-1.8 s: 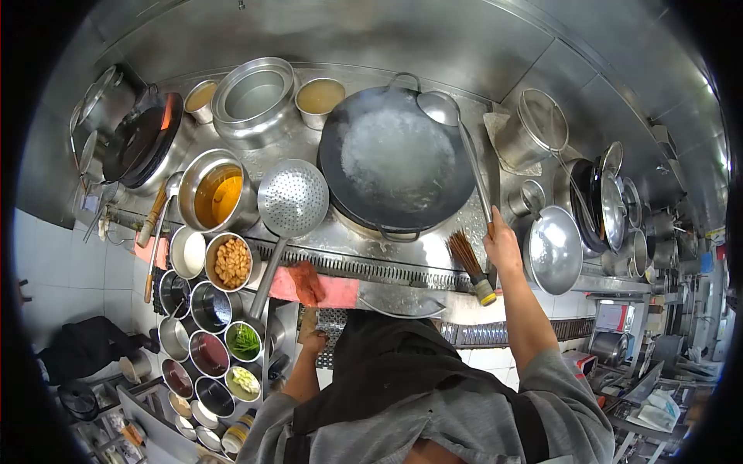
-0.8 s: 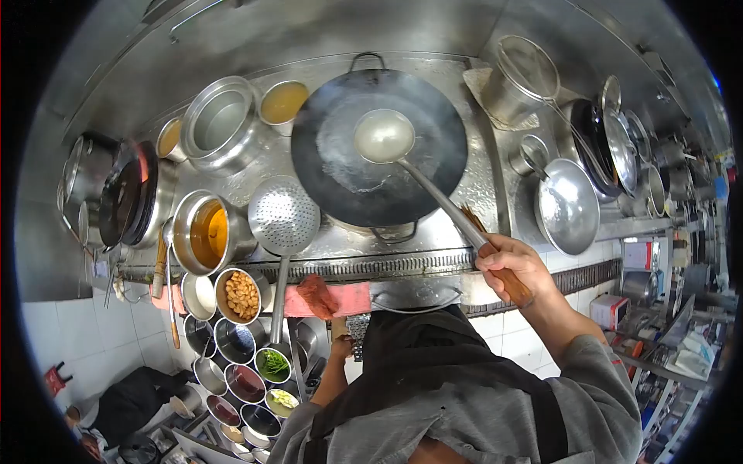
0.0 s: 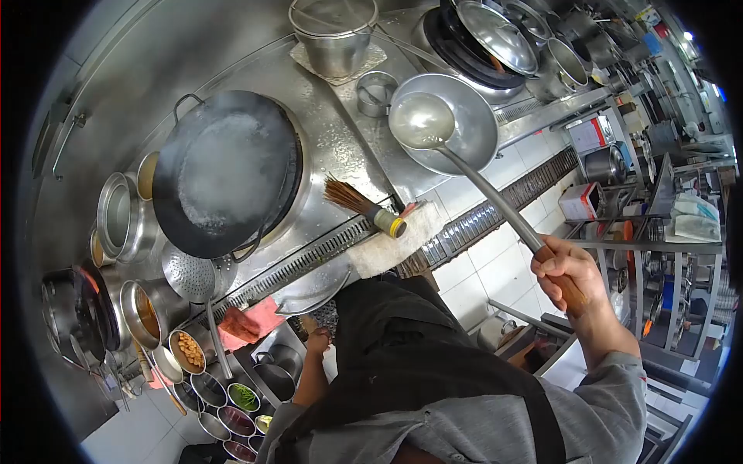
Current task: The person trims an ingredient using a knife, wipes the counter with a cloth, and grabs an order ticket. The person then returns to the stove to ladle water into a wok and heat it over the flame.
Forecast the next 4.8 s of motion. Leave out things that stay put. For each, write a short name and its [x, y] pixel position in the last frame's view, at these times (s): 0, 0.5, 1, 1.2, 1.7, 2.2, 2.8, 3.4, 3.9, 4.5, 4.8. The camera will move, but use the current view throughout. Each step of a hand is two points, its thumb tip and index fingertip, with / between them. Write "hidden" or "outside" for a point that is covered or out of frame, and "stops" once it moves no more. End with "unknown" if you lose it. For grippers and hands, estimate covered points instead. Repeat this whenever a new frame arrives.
long steel ladle with wooden handle: [478, 183] [508, 166] [521, 161] [513, 185] [251, 180] [222, 226] [281, 241] [494, 193] [519, 183] [369, 200] [256, 202]
left hand: [326, 335]/[328, 329] [318, 338]/[322, 335] [317, 335]/[320, 332] [318, 333]/[319, 330] [309, 342]/[311, 340] [317, 373]/[318, 372] [314, 346]/[316, 342] [331, 341]/[335, 340] [328, 338]/[329, 335] [297, 346]/[298, 346] [241, 329]/[232, 332]
right hand: [551, 265]/[527, 246] [529, 220]/[521, 204] [537, 238]/[540, 209] [533, 276]/[540, 246] [355, 242]/[334, 212] [257, 262]/[256, 244] [352, 300]/[343, 287] [566, 270]/[537, 241] [540, 247]/[533, 221] [442, 305]/[437, 275] [323, 260]/[309, 227]

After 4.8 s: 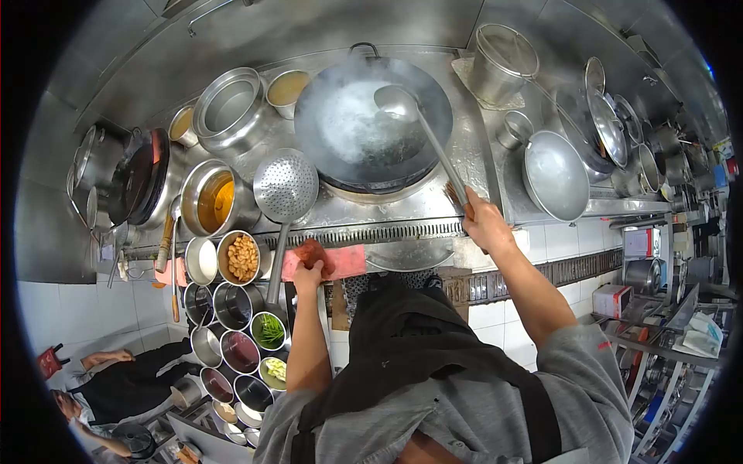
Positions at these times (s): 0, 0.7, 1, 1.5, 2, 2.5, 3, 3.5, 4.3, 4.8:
long steel ladle with wooden handle: [439, 151] [474, 172] [555, 196] [604, 228] [518, 177] [402, 166] [504, 181] [604, 224] [563, 227] [419, 158]
left hand: [315, 263]/[301, 262] [329, 260]/[313, 250] [326, 261]/[310, 249] [319, 260]/[306, 246] [327, 260]/[313, 251] stops
right hand: [471, 221]/[471, 192] [525, 234]/[506, 217] [599, 265]/[576, 245] [603, 285]/[604, 269] [533, 276]/[543, 245] [436, 206]/[430, 203] [550, 242]/[530, 230] [623, 274]/[612, 262] [553, 312]/[569, 286] [446, 212]/[444, 194]

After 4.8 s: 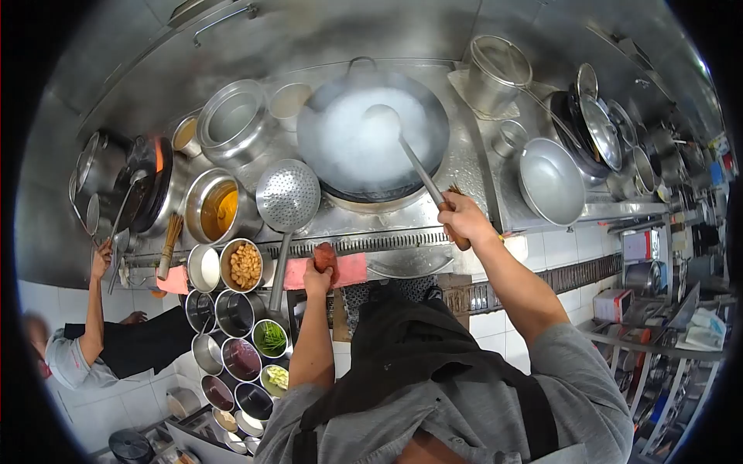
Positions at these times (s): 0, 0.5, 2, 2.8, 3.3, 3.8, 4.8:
long steel ladle with wooden handle: [418, 166] [435, 177] [580, 248] [593, 302] [644, 333] [669, 314] [644, 334]
large black two-handled wok: [373, 132] [373, 132] [374, 133] [465, 194] [576, 228] [618, 215] [609, 240]
small reddish-brown cloth: [324, 258] [325, 258] [383, 201] [428, 276] [544, 289] [589, 273] [556, 313]
left hand: [330, 268]/[316, 259] [331, 268]/[316, 259] [381, 187]/[381, 186] [434, 280]/[428, 257] [548, 286]/[548, 269] [593, 268]/[594, 262] [562, 311]/[568, 299]
right hand: [445, 216]/[443, 199] [481, 222]/[468, 211] [569, 330]/[582, 306] [580, 385]/[595, 365] [619, 415]/[636, 394] [649, 395]/[665, 373] [612, 421]/[628, 404]

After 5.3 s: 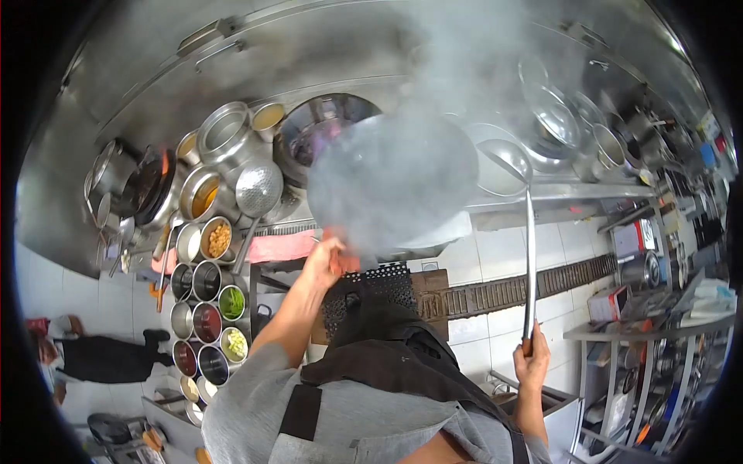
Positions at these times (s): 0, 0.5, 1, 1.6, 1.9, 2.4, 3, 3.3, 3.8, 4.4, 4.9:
long steel ladle with wooden handle: [531, 238] [293, 97] [198, 63] [208, 66] [258, 105] [215, 130] [253, 93] [320, 90] [339, 104] [218, 130] [270, 84]
large black two-handled wok: [392, 182] [327, 132] stops
small reddish-brown cloth: [341, 252] [307, 174] [268, 232] [268, 233] [267, 232] [267, 233] [267, 232] [267, 234] [267, 233] [263, 232] [282, 204]
left hand: [344, 245]/[353, 233] [311, 170]/[314, 166] [273, 236]/[263, 232] [273, 236]/[264, 233] [272, 235]/[264, 232] [272, 235]/[264, 233] [273, 235]/[262, 232] [276, 237]/[264, 234] [275, 235]/[262, 231] [269, 234]/[259, 231] [278, 191]/[286, 199]
right hand: [525, 346]/[537, 321] [332, 146]/[329, 125] [230, 77]/[223, 66] [247, 78]/[233, 67] [285, 114]/[278, 104] [227, 137]/[229, 137] [270, 97]/[270, 101] [341, 98]/[343, 101] [364, 126]/[364, 118] [228, 134]/[231, 135] [285, 95]/[288, 94]

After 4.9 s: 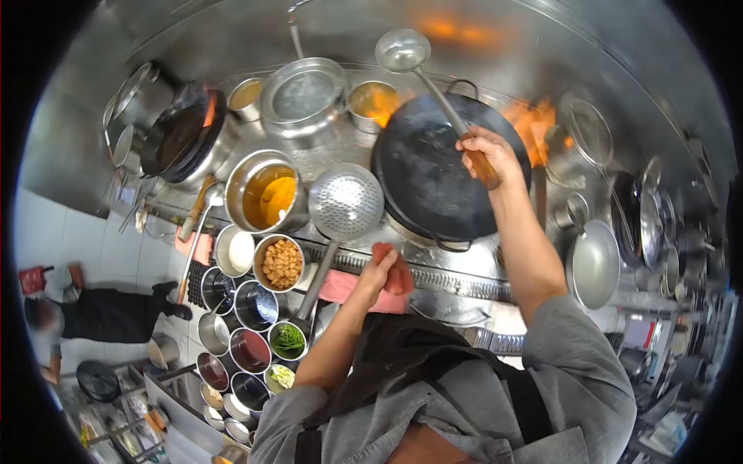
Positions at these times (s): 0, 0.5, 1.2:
long steel ladle with wooden handle: [442, 102] [562, 221] [548, 256]
small reddish-brown cloth: [394, 269] [447, 247] [411, 257]
left hand: [394, 254]/[396, 258] [452, 246]/[444, 227] [418, 260]/[418, 241]
right hand: [468, 141]/[462, 131] [559, 278]/[562, 260] [548, 315]/[556, 292]

